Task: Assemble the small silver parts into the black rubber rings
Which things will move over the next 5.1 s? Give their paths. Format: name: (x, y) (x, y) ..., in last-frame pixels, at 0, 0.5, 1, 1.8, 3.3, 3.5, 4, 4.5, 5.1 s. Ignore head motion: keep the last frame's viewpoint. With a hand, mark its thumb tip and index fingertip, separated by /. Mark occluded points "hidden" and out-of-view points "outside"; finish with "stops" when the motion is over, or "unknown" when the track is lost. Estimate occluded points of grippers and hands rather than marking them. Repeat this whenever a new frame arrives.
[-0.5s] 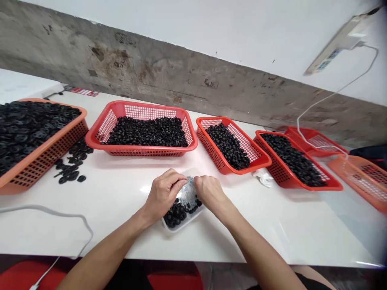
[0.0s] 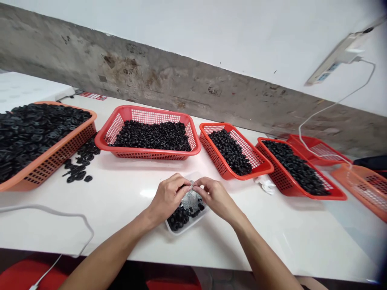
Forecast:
small silver metal part: (192, 186) (194, 188) (193, 187) (193, 187) (198, 190) (197, 192) (197, 191) (197, 190) (194, 189)
left hand: (189, 187)/(192, 188) (190, 189)/(199, 185) (190, 187)/(195, 189) (191, 187)/(191, 193) (193, 193)/(201, 191) (193, 191)/(197, 195) (193, 191)/(195, 193) (193, 192)/(198, 186) (193, 189)/(192, 193)
right hand: (193, 186)/(193, 190) (194, 185)/(193, 193) (197, 190)/(192, 191) (197, 191)/(190, 192) (201, 187)/(199, 201) (199, 190)/(197, 203) (199, 188)/(196, 201) (200, 185)/(198, 198) (199, 192)/(192, 194)

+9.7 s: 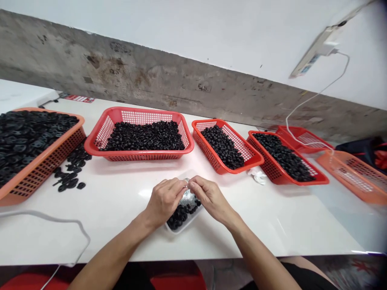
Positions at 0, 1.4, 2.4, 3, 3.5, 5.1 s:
small silver metal part: (188, 184) (189, 187) (194, 184) (208, 191) hidden hidden
left hand: (185, 187)/(187, 189) (186, 188)/(189, 189) (183, 181)/(185, 190) (178, 176)/(180, 179) outside (180, 205)/(180, 195)
right hand: (190, 182)/(191, 191) (190, 187)/(188, 191) (196, 182)/(194, 186) (212, 193)/(209, 197) (228, 217)/(225, 217) (212, 197)/(210, 191)

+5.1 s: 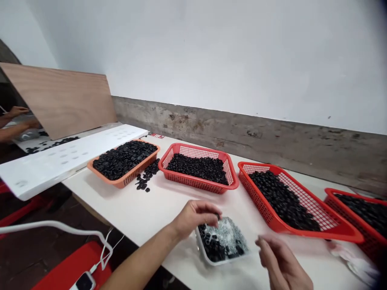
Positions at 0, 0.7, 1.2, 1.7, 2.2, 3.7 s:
left hand: (221, 221)/(222, 216) (221, 194)/(219, 192) (221, 193)/(216, 192) (218, 192)/(218, 192) (220, 193)/(218, 194) (219, 197)/(221, 197)
right hand: (255, 235)/(255, 232) (228, 192)/(229, 198) (227, 193)/(227, 198) (226, 193)/(226, 197) (223, 194)/(222, 197) (234, 195)/(232, 198)

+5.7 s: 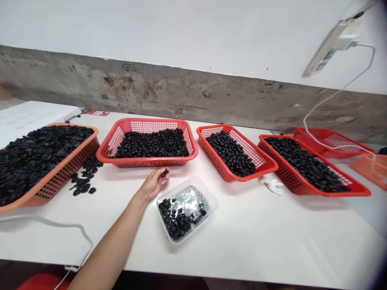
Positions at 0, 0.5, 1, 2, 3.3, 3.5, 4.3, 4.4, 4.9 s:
black rubber ring: (164, 173) (163, 172) (166, 173) (178, 182) hidden hidden (174, 178) stops
black rubber ring: hidden hidden hidden hidden (185, 193) (186, 194) (179, 175) stops
left hand: (166, 169)/(168, 170) (166, 168)/(167, 170) (168, 167)/(171, 170) (178, 179)/(179, 183) (184, 191)/(186, 192) (185, 193)/(187, 194) (175, 176)/(180, 181) (173, 173)/(180, 177) (177, 174)/(180, 177)

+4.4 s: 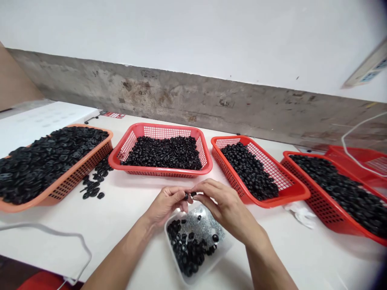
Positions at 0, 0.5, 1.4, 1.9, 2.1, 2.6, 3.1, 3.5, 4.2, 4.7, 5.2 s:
black rubber ring: (193, 194) (190, 193) (192, 192) (187, 189) (187, 190) hidden hidden hidden (188, 191) stops
left hand: (186, 192)/(193, 195) (191, 193)/(192, 195) (191, 197)/(194, 193) (188, 191)/(193, 189) (188, 192)/(193, 190) (188, 191)/(193, 188) (189, 192)/(194, 193) (189, 190)/(196, 186) (188, 191)/(192, 195) (187, 190)/(194, 189) (187, 189)/(192, 194)
right hand: (196, 196)/(187, 191) (195, 192)/(183, 189) (196, 192)/(188, 191) (191, 191)/(181, 186) (191, 191)/(183, 188) (184, 191)/(181, 187) (186, 192)/(182, 187) (184, 192)/(182, 185) (183, 198)/(182, 182) (183, 195)/(181, 184) (188, 188)/(181, 187)

